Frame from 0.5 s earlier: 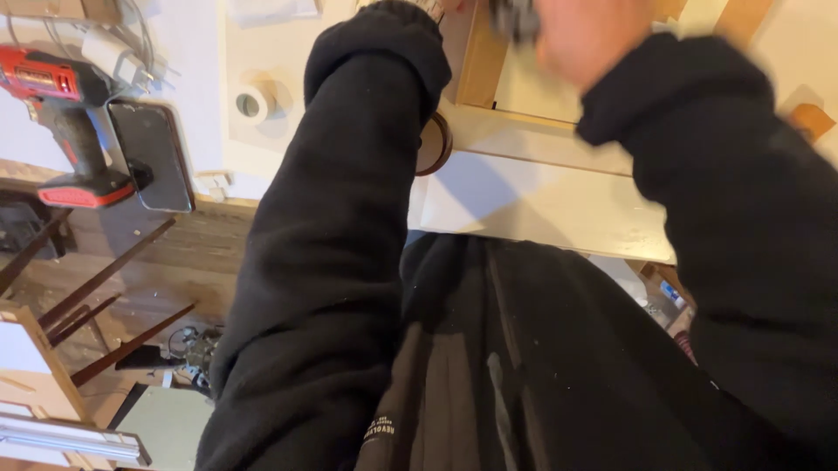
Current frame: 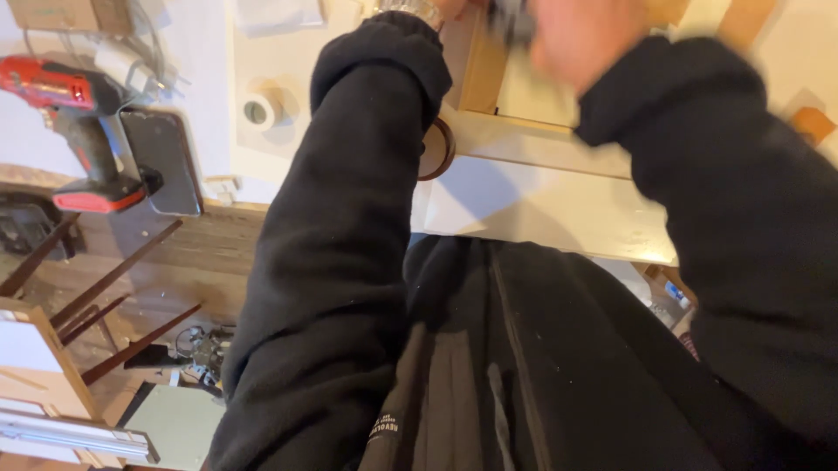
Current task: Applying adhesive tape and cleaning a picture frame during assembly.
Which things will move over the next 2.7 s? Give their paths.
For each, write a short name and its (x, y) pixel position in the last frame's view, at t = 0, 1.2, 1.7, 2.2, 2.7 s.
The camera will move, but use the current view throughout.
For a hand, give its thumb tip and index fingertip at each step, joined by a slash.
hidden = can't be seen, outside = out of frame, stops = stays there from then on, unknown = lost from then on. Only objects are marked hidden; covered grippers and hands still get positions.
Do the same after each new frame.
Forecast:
dark gray cleaning cloth: (509, 21) hidden (685, 100) hidden hidden
brown tape roll: (435, 148) (435, 148) (435, 148) (435, 148) (469, 170)
left hand: outside/(486, 9) outside/(498, 5) outside/(481, 4) (448, 122)/(433, 121) (449, 205)/(475, 185)
right hand: (545, 67)/(545, 52) (745, 39)/(753, 21) (701, 122)/(712, 101) (774, 115)/(792, 94) (556, 244)/(558, 202)

